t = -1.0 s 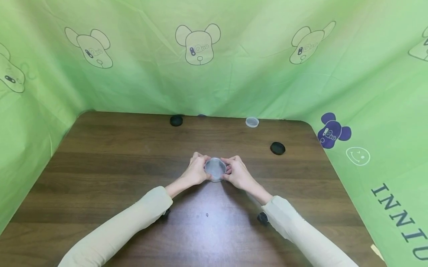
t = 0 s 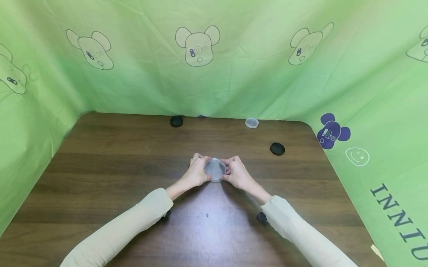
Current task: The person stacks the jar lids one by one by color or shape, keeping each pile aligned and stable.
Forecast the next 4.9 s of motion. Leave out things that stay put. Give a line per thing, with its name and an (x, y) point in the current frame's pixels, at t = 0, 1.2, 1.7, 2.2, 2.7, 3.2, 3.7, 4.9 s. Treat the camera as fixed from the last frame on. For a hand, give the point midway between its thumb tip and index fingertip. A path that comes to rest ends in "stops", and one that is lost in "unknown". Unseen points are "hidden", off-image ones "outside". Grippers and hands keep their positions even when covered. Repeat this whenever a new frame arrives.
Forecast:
left hand: (223, 168) (222, 169) (222, 167) (222, 166) (220, 162) (217, 159) (216, 157) (219, 149)
right hand: (233, 169) (234, 169) (232, 168) (232, 168) (233, 166) (239, 161) (243, 162) (245, 159)

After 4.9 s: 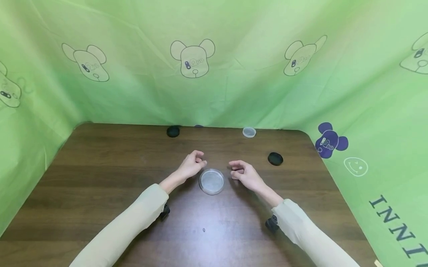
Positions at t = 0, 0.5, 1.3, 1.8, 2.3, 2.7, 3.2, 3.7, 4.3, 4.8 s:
left hand: (216, 159) (223, 155) (232, 151) (238, 144) (239, 141) (244, 139) (246, 139) (247, 139) (251, 133) (251, 130)
right hand: (242, 169) (245, 164) (264, 150) (270, 145) (269, 142) (269, 141) (272, 139) (272, 136) (271, 134) (270, 132)

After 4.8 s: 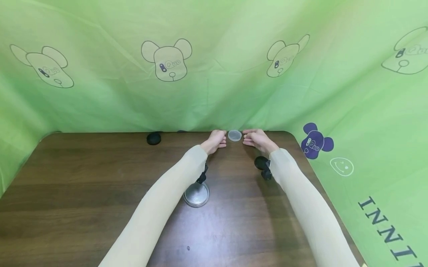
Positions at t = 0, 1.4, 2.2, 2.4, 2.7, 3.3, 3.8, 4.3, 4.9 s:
left hand: (237, 133) (242, 135) (242, 138) (242, 138) (241, 139) stops
right hand: (256, 134) (248, 136) (248, 137) (248, 138) (247, 139) stops

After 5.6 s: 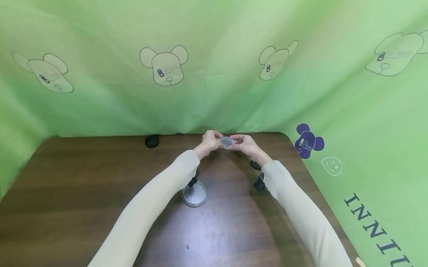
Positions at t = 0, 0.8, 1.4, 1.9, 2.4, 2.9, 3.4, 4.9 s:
small clear jar lid: (227, 142) (229, 144) (224, 147) (221, 150) (220, 153) (217, 156) (213, 160) (200, 173)
left hand: (235, 142) (236, 146) (231, 148) (229, 150) (227, 153) (224, 156) (220, 160) (208, 173)
right hand: (241, 142) (243, 145) (238, 147) (236, 150) (233, 151) (231, 154) (227, 159) (215, 173)

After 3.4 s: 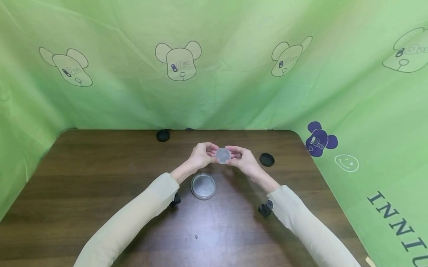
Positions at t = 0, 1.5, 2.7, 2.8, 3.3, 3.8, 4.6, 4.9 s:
small clear jar lid: (223, 156) (210, 168) (205, 180) (205, 181) stops
left hand: (230, 156) (218, 167) (212, 180) (212, 180) (211, 182) stops
right hand: (237, 155) (225, 168) (220, 179) (220, 180) stops

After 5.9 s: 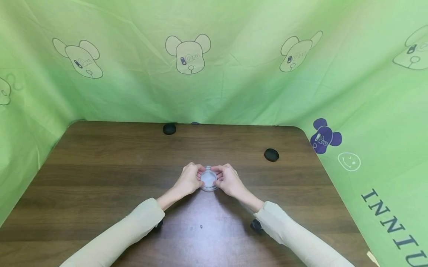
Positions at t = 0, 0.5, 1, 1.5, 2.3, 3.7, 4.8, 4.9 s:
left hand: (216, 177) (216, 176) (216, 177) (215, 177) (214, 171) (216, 164) (233, 159) (236, 158)
right hand: (225, 177) (225, 176) (225, 177) (225, 176) (225, 173) (229, 169) (243, 165) (246, 163)

